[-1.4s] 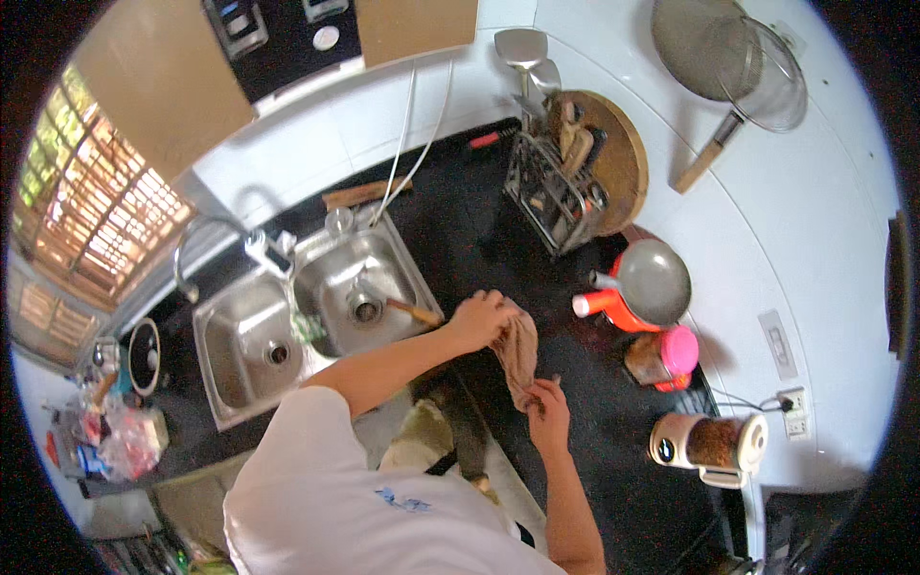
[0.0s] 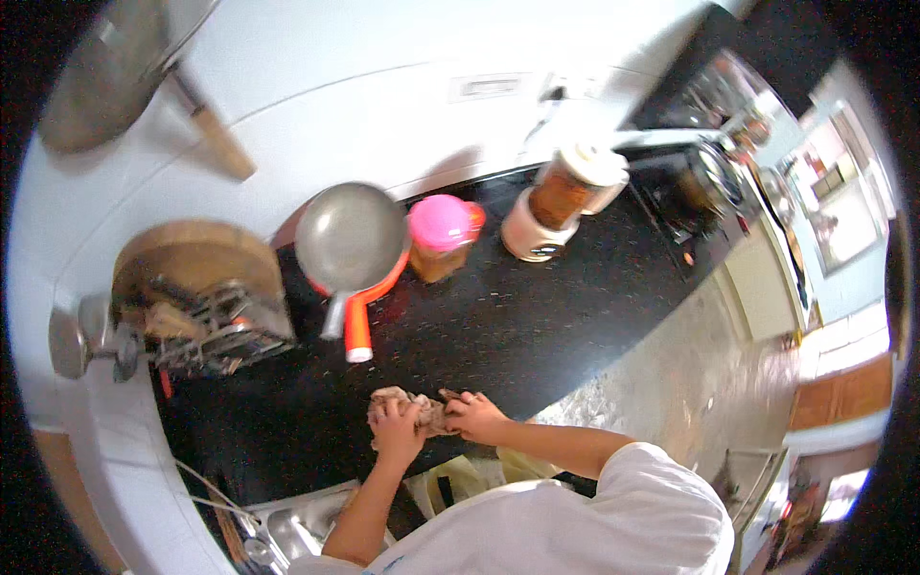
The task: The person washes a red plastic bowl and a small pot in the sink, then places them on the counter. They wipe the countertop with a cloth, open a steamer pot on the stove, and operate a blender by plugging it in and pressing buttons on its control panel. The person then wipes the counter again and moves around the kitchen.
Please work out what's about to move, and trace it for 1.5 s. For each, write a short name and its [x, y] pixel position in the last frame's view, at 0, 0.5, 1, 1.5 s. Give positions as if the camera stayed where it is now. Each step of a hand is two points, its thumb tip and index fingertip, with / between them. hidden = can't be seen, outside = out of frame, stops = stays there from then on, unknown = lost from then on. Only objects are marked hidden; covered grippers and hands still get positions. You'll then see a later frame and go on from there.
pinkish-brown cloth: [420, 413] [597, 329] [653, 307] [609, 249]
left hand: [423, 428]/[416, 404] [579, 344]/[559, 309] [643, 294]/[640, 306] [617, 297]/[615, 271]
right hand: [459, 433]/[448, 426] [632, 323]/[627, 320] [650, 312]/[648, 301] [665, 320]/[661, 312]

